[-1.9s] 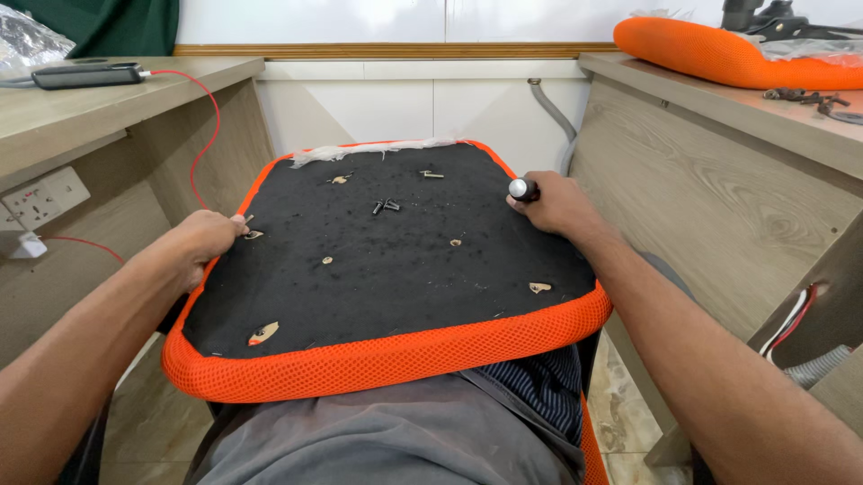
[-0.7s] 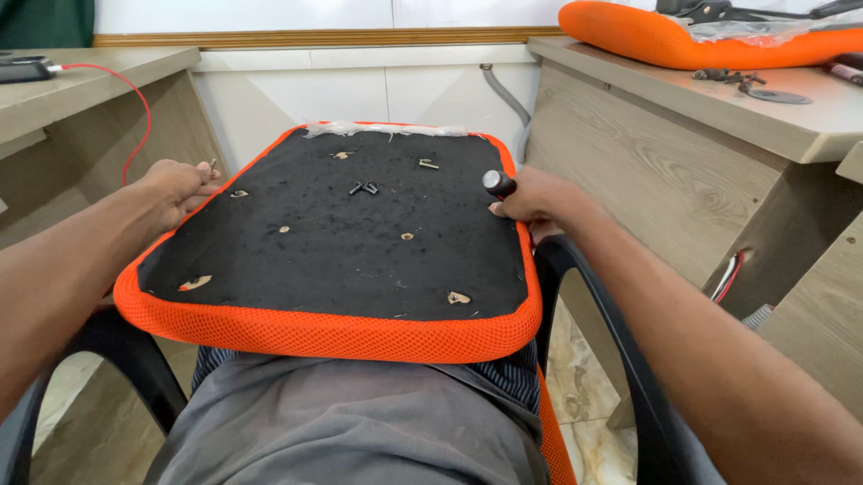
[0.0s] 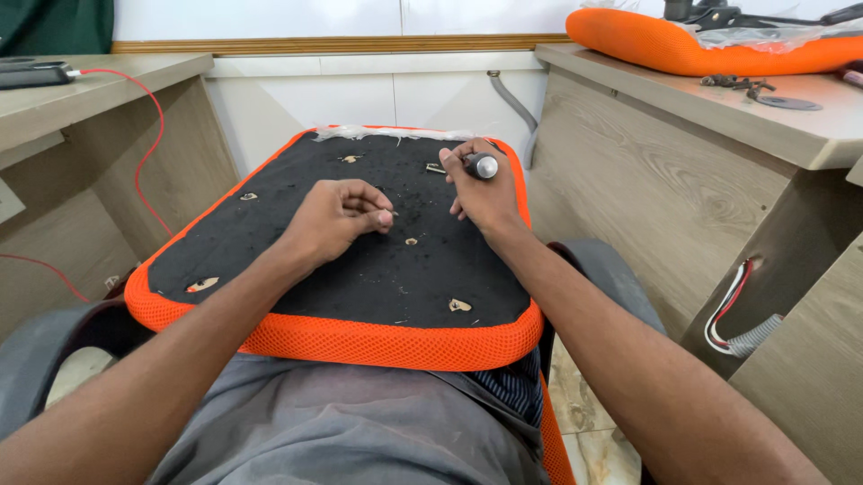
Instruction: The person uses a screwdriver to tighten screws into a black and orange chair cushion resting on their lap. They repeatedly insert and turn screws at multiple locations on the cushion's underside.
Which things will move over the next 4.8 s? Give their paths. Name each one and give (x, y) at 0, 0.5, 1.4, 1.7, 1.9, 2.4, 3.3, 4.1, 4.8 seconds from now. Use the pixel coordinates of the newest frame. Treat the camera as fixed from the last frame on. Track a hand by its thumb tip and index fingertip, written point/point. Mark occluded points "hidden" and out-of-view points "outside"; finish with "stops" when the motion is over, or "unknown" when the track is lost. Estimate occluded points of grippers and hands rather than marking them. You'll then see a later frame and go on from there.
black and orange chair cushion: (353, 240) (353, 240) (357, 245) (353, 241) (347, 241) (365, 222) (358, 216) stops
red and black screwdriver: (476, 170) (455, 188) (489, 184) (487, 185) (486, 182) (474, 180) (461, 185) stops
small metal screw: (394, 213) hidden hidden hidden hidden hidden (374, 274) (375, 277) hidden
left hand: (390, 218)/(389, 211) (390, 215)/(391, 212) (348, 235)/(337, 236) (284, 250)/(281, 248) (280, 243)/(276, 239) (254, 203)/(250, 202) (368, 265)/(374, 265) (369, 274)/(378, 268) (372, 279)/(371, 267)
right hand: (443, 151)/(451, 167) (421, 177)/(433, 185) (464, 177)/(479, 176) (488, 187)/(486, 176) (469, 183)/(485, 176) (448, 173)/(466, 174) (443, 187)/(453, 178) stops

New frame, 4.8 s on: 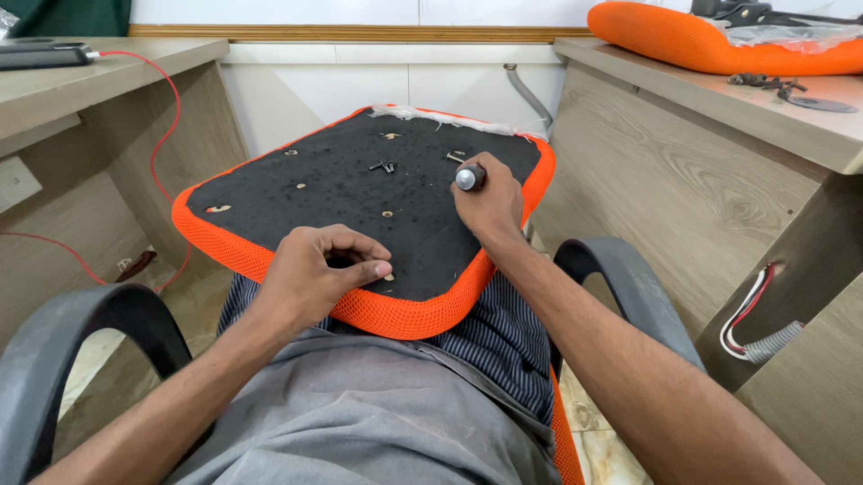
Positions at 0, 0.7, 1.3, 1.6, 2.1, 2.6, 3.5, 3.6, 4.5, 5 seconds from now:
red and black screwdriver: (472, 179) (471, 180) (470, 181) (470, 181) (469, 181) (471, 180) (401, 123) (397, 127) (372, 144) (377, 138)
left hand: (384, 271)/(383, 259) (398, 270)/(389, 265) (378, 266)/(399, 252) (390, 266)/(381, 257) (382, 263)/(391, 260) (387, 267)/(390, 256) (382, 269)/(372, 231) (384, 264)/(375, 234) (381, 236)/(382, 231) (388, 234)/(384, 238)
right hand: (456, 186)/(463, 174) (454, 188)/(464, 177) (456, 189)/(464, 177) (456, 188)/(463, 176) (456, 187)/(463, 175) (467, 187)/(463, 175) (377, 124)/(408, 167) (372, 127)/(404, 172) (384, 121)/(338, 114) (367, 129)/(346, 135)

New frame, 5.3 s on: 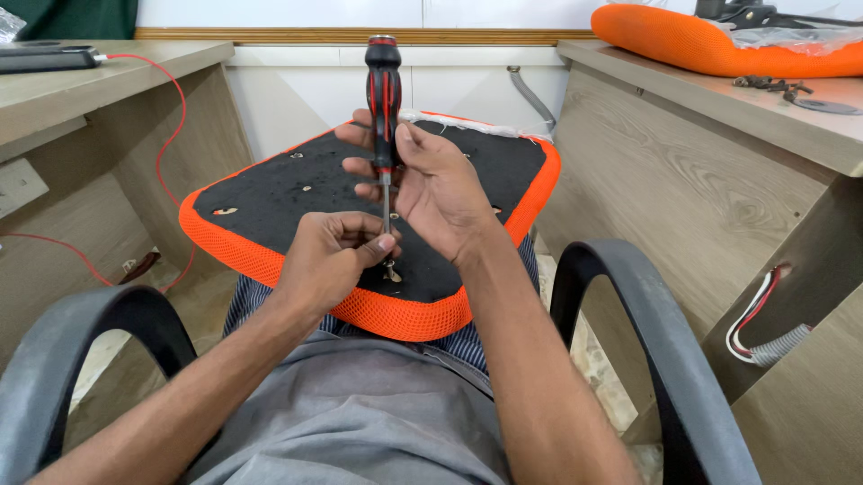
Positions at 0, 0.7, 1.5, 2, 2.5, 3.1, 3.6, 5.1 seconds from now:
red and black screwdriver: (384, 148) (386, 150) (392, 152) (372, 153) (368, 153) (366, 155) (393, 156) (374, 153)
right hand: (404, 121)/(363, 114) (406, 133)/(370, 126) (377, 136)/(387, 134) (377, 127)/(366, 134) (390, 127)/(358, 129) (382, 134)/(351, 137) (423, 121)/(373, 118) (372, 131)/(364, 122)

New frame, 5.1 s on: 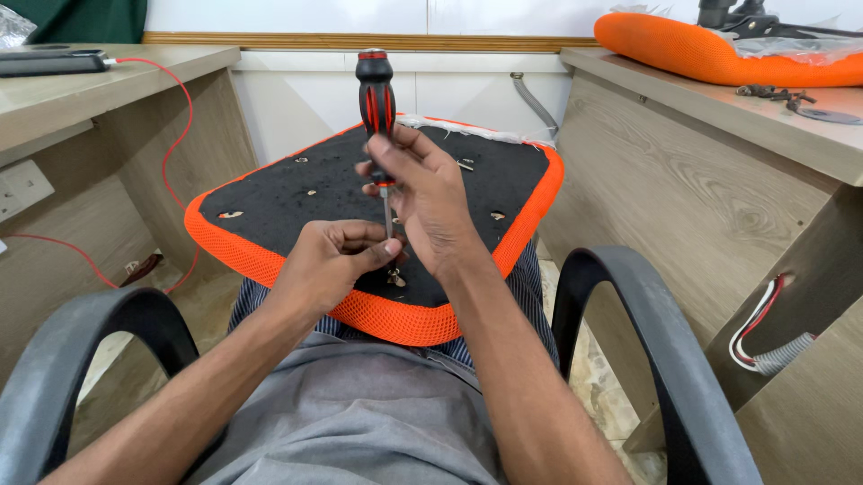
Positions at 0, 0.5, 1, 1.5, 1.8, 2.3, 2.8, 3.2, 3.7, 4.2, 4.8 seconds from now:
red and black screwdriver: (382, 159) (401, 162) (394, 162) (385, 162) (381, 162) (385, 163) (385, 164) (379, 164) (388, 164) (375, 164) (379, 164)
left hand: (393, 246)/(404, 246) (396, 245)/(405, 244) (391, 243)/(402, 245) (395, 243)/(405, 247) (393, 234)/(406, 249) (392, 233)/(405, 254) (390, 225)/(402, 257) (391, 226)/(405, 256) (392, 234)/(404, 250) (393, 241)/(404, 256) (400, 248)/(392, 251)
right hand: (380, 137)/(372, 128) (417, 124)/(382, 133) (412, 122)/(377, 121) (392, 128)/(375, 131) (416, 131)/(367, 141) (408, 140)/(370, 138) (404, 133)/(371, 136) (396, 137)/(371, 139) (393, 135)/(381, 131) (398, 134)/(360, 130) (391, 139)/(370, 134)

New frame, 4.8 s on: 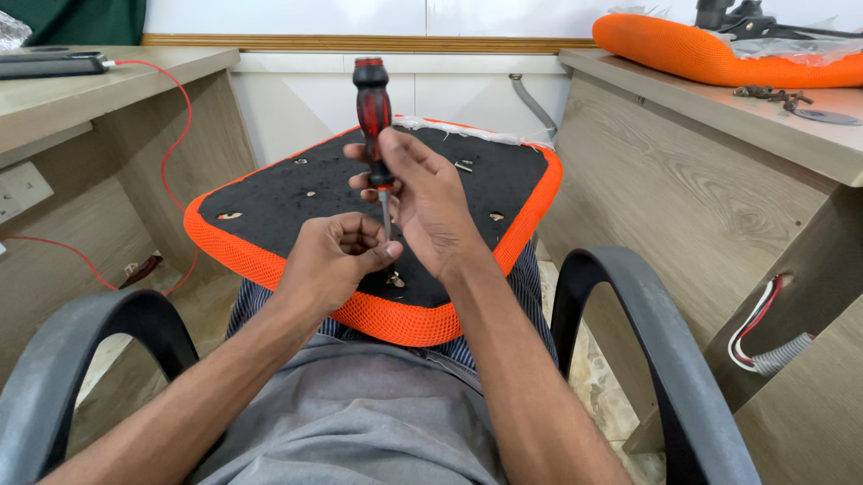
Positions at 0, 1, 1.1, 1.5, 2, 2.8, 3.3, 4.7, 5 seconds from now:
red and black screwdriver: (379, 164) (388, 165) (393, 165) (392, 165) (406, 170) (375, 171) (397, 167) stops
left hand: (399, 248)/(392, 251) (399, 246)/(405, 244) (401, 248)/(398, 245) (394, 242)/(406, 246) (402, 239)/(404, 247) (395, 242)/(402, 241) (405, 240)/(399, 244) (400, 246)/(412, 253) (400, 244)/(413, 254)
right hand: (391, 139)/(370, 134) (379, 152)/(378, 140) (376, 154)/(392, 140) (414, 126)/(375, 120) (418, 121)/(380, 123) (422, 118)/(373, 127) (379, 149)/(391, 140) (377, 177)/(398, 149) (413, 148)/(375, 132)

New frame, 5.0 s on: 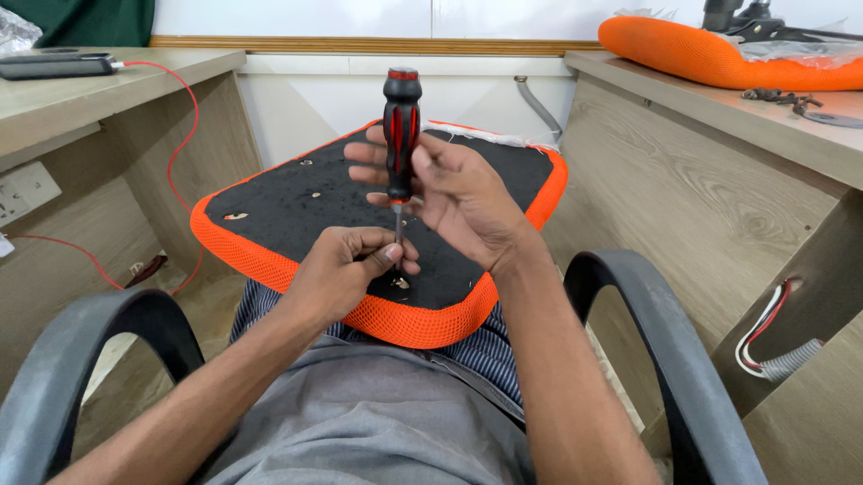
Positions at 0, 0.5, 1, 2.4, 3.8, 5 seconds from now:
red and black screwdriver: (399, 175) (402, 177) (391, 179) (394, 180) (397, 186) (461, 144)
left hand: (402, 246)/(415, 256) (408, 253)/(409, 253) (402, 250)/(413, 253) (399, 247)/(413, 258) (398, 256)/(412, 267) (373, 238)/(380, 224)
right hand: (416, 151)/(378, 134) (378, 188)/(398, 158) (374, 184)/(387, 145) (377, 170)/(385, 152) (402, 187)/(375, 158) (459, 123)/(464, 112)

